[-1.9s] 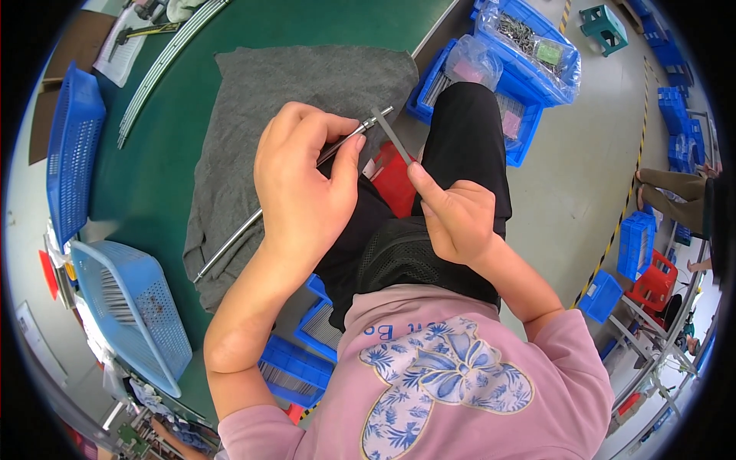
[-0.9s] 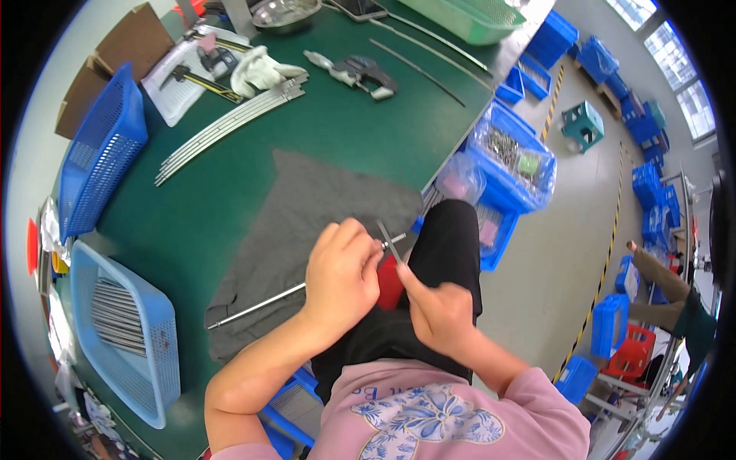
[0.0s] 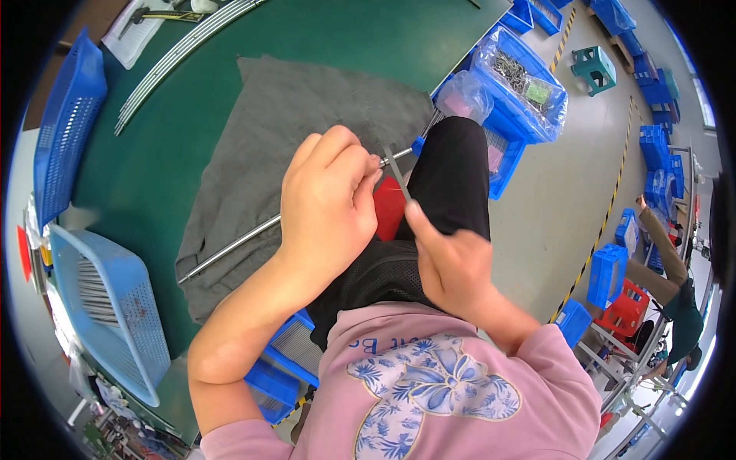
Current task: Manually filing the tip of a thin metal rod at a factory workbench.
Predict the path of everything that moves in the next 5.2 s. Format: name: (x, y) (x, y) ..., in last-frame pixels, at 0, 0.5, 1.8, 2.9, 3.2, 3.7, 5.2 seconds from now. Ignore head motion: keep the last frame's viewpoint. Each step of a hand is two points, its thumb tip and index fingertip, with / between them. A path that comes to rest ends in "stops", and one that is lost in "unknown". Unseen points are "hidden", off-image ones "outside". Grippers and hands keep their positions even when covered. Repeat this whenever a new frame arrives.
thin steel rod with collar: (293, 210) (330, 148) (295, 202) (329, 137) (324, 137) (307, 144) (300, 212)
flat metal hand file: (399, 177) (316, 136) (408, 172) (319, 137) (318, 146) (302, 129) (403, 166)
left hand: (367, 169)/(361, 172) (318, 164)/(306, 163) (362, 169)/(358, 171) (317, 146)/(304, 147) (313, 143)/(300, 145) (294, 150)/(285, 156) (375, 174)/(372, 176)
right hand: (421, 240)/(403, 198) (336, 211)/(328, 154) (440, 244)/(431, 204) (332, 205)/(329, 169) (334, 220)/(334, 173) (321, 204)/(319, 155) (436, 234)/(411, 190)

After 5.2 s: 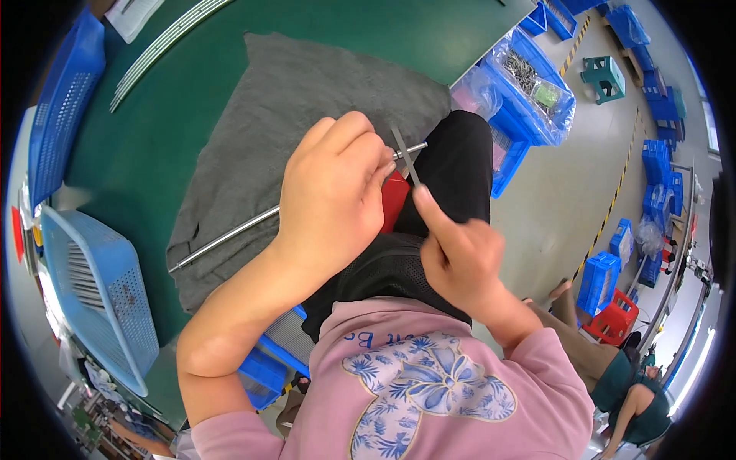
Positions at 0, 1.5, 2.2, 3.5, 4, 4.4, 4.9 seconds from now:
flat metal hand file: (406, 158) (394, 148) (388, 140) (381, 94) (405, 164) (374, 127) (374, 165)
left hand: (376, 164)/(374, 166) (369, 160)/(361, 164) (370, 160)/(366, 160) (377, 160)/(376, 158) (378, 159)/(374, 158) (369, 161)/(365, 160) (362, 158)/(358, 159)
right hand: (435, 230)/(413, 183) (429, 230)/(406, 186) (411, 209)/(396, 175) (415, 178)/(394, 133) (435, 227)/(418, 189) (437, 216)/(406, 163) (411, 231)/(399, 191)

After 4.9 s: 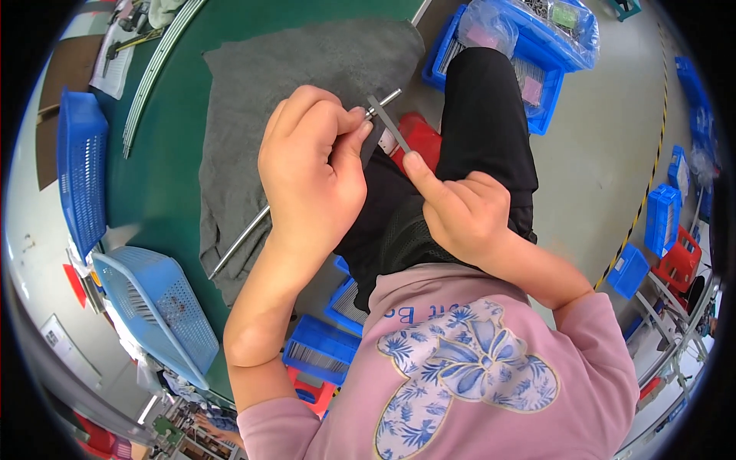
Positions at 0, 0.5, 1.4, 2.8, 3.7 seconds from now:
thin steel rod with collar: (298, 178) (293, 182) (289, 180) (156, 83) (156, 83)
flat metal hand file: (391, 127) (355, 86) (444, 134) (475, 78) (302, 137)
left hand: (355, 126)/(346, 129) (352, 127)/(343, 130) (347, 124)/(339, 124) (211, 82)/(196, 114) (273, 298)/(261, 300)
right hand: (438, 189)/(406, 149) (418, 160)/(384, 123) (474, 192)/(457, 162) (476, 129)/(472, 92) unknown

